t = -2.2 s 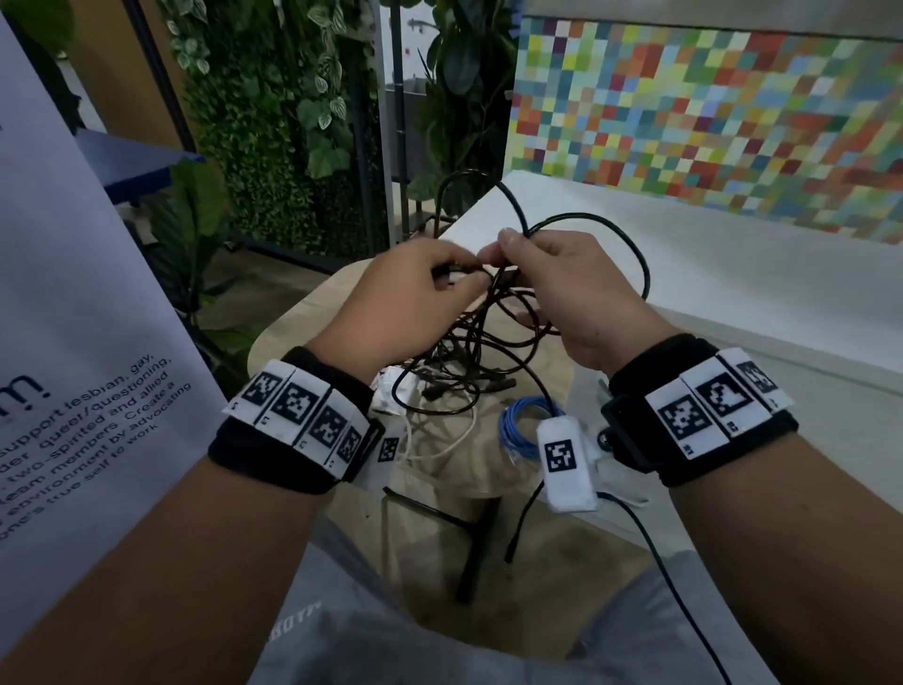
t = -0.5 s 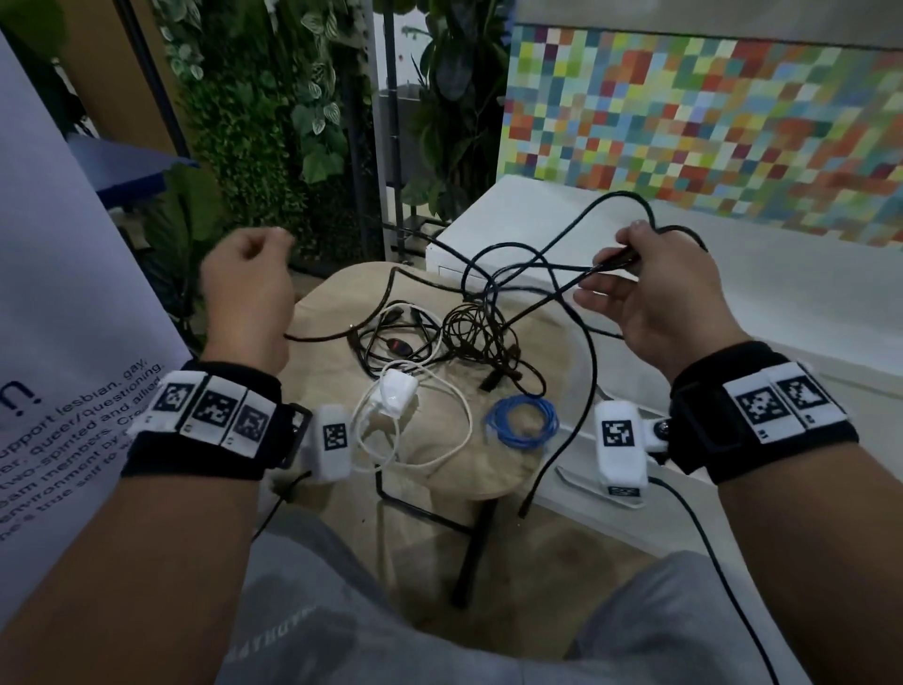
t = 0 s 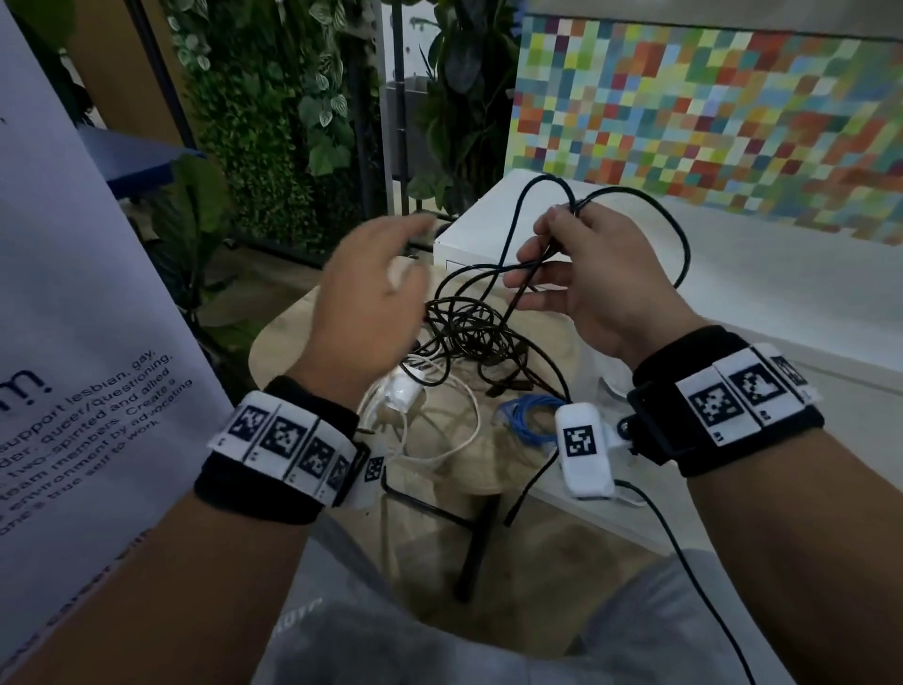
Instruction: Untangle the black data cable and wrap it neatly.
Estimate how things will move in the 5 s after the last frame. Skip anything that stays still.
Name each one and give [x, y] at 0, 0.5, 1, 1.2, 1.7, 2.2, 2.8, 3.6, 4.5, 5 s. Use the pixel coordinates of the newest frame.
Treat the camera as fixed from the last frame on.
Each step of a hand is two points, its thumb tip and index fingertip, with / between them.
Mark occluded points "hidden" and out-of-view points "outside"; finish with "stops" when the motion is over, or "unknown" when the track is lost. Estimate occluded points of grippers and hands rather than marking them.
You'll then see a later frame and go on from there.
black data cable: [494, 297] [509, 306] [459, 313] [446, 314] [445, 323] [439, 323] [459, 335] [458, 353] [476, 354] [472, 349]
coiled blue cable: [531, 419] [531, 419] [531, 419] [531, 419] [544, 415] [561, 354] [537, 342] stops
left hand: [414, 259]/[427, 210] [502, 334]/[460, 337] [410, 279]/[403, 289] [389, 278]/[379, 290] [387, 290]/[381, 301] [379, 297]/[374, 310] [406, 304]/[408, 320] [381, 294]/[398, 302] [429, 289]/[432, 308] [409, 321]/[419, 312]
right hand: [551, 213]/[536, 233] [560, 209]/[539, 228] [534, 299]/[537, 319] [541, 368]/[563, 374] [554, 396]/[564, 394] [591, 361]/[595, 350] [608, 331]/[600, 310] [526, 321]/[497, 305] [520, 330]/[508, 323] [554, 285]/[550, 293]

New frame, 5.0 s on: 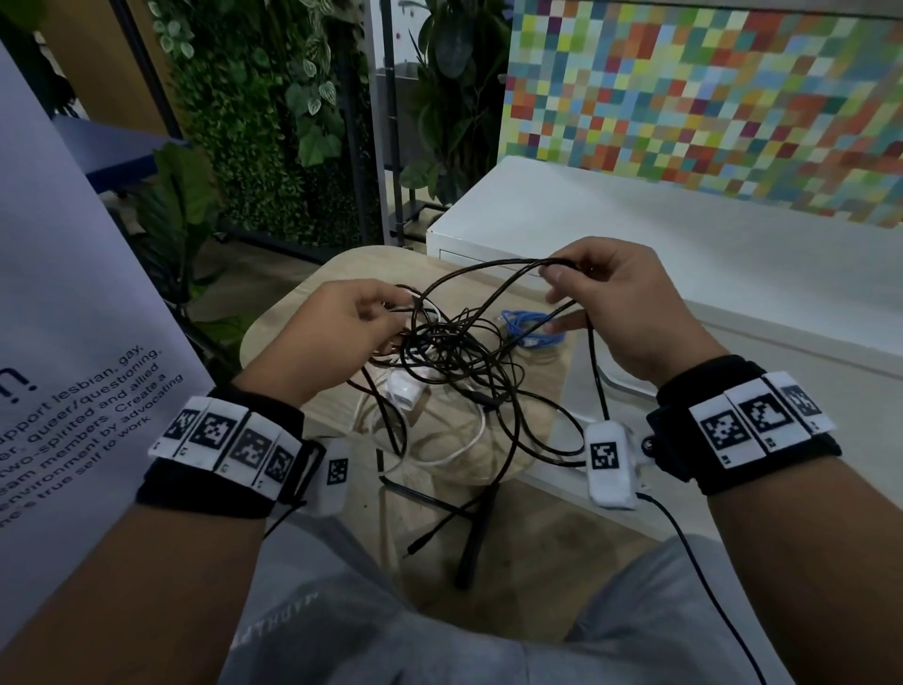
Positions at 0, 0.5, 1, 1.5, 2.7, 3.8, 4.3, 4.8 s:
black data cable: [466, 339] [465, 341] [485, 344] [464, 327] [477, 331] [450, 317] [446, 320] [448, 326]
left hand: [401, 311]/[412, 301] [400, 295]/[405, 302] [450, 345]/[461, 331] [330, 266]/[339, 279] [436, 276]/[435, 288] [396, 297]/[358, 327] [361, 277]/[373, 297] [342, 265]/[340, 298]
right hand: [549, 272]/[544, 280] [571, 278]/[572, 286] [566, 274]/[565, 281] [614, 284]/[608, 287] [527, 244]/[512, 241] [549, 161]/[549, 157] [644, 92]/[653, 91] [675, 81]/[708, 130]

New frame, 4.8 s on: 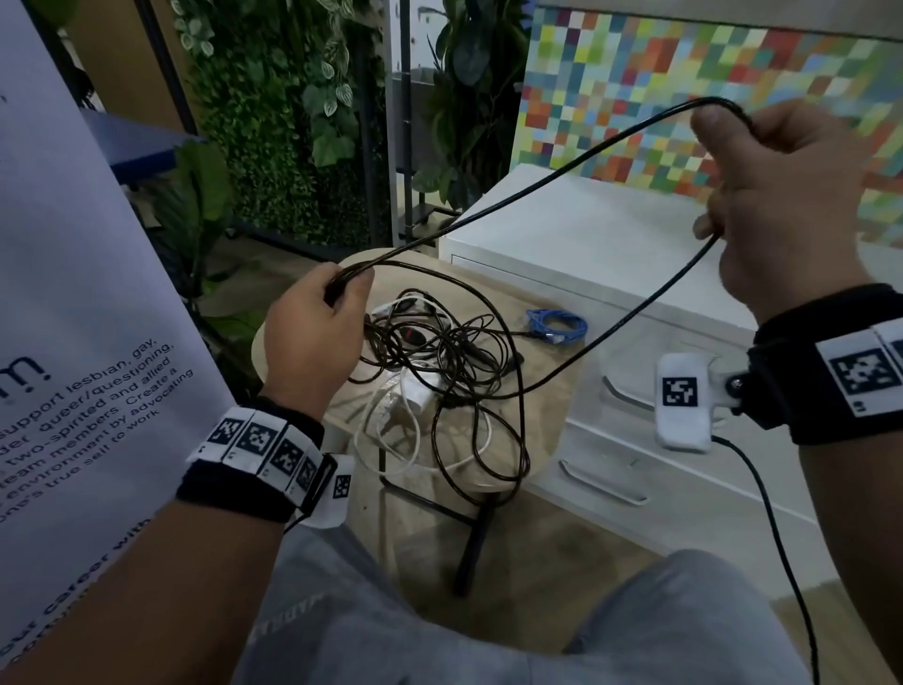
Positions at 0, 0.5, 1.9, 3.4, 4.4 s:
black data cable: [466, 332] [467, 326] [465, 322] [501, 304] [447, 370]
left hand: [362, 268]/[357, 300] [317, 227]/[323, 265] [506, 394]/[500, 394] [465, 273]/[440, 270] [317, 291]/[335, 273]
right hand: [704, 99]/[735, 149] [642, 258]/[630, 271] [617, 196]/[604, 177] [607, 157]/[589, 167] [559, 209]/[526, 187]

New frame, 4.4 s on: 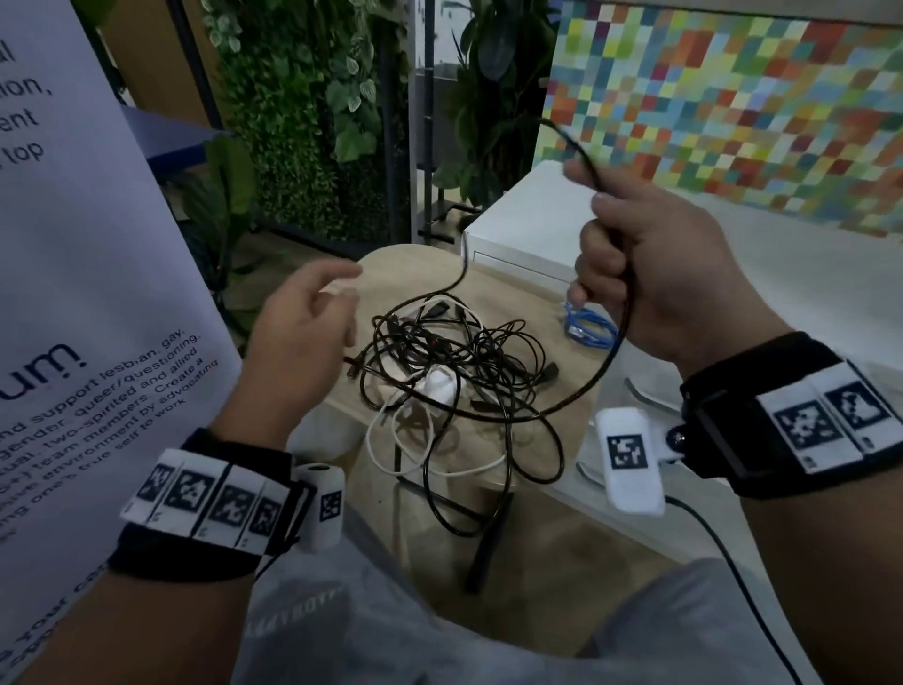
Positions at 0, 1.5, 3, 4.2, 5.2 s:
black data cable: [473, 367] [452, 308] [501, 322] hidden [472, 346]
left hand: [345, 285]/[362, 268] [427, 164]/[473, 170] [447, 284]/[423, 317] unknown
right hand: [593, 206]/[559, 183] [447, 219]/[438, 244] [856, 71]/[836, 95] unknown

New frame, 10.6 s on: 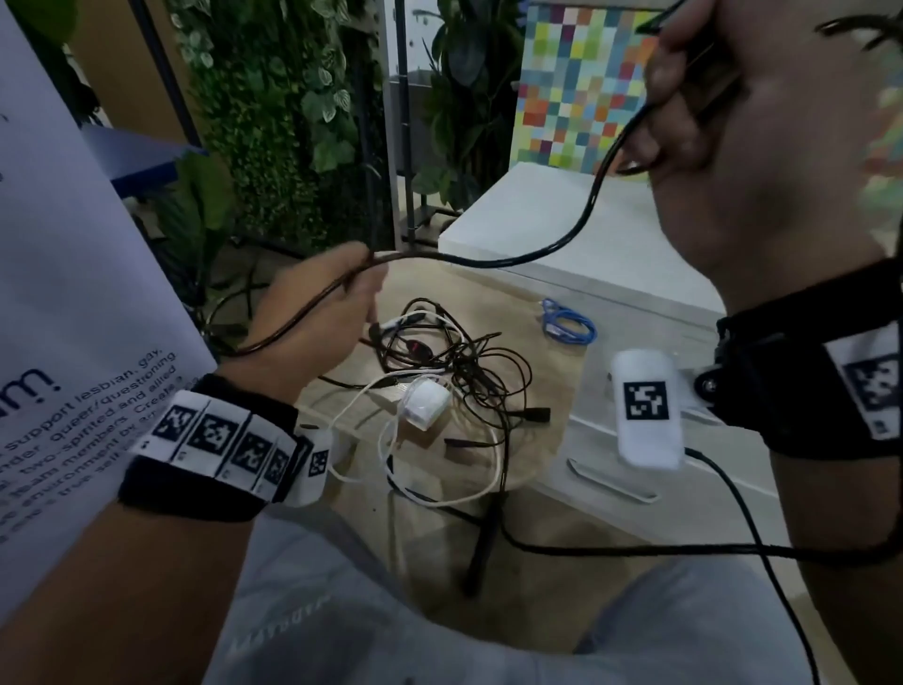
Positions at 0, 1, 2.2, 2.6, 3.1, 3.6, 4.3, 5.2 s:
black data cable: hidden [418, 291] [439, 290] [420, 261] [416, 288] [418, 350] [475, 380] [426, 311]

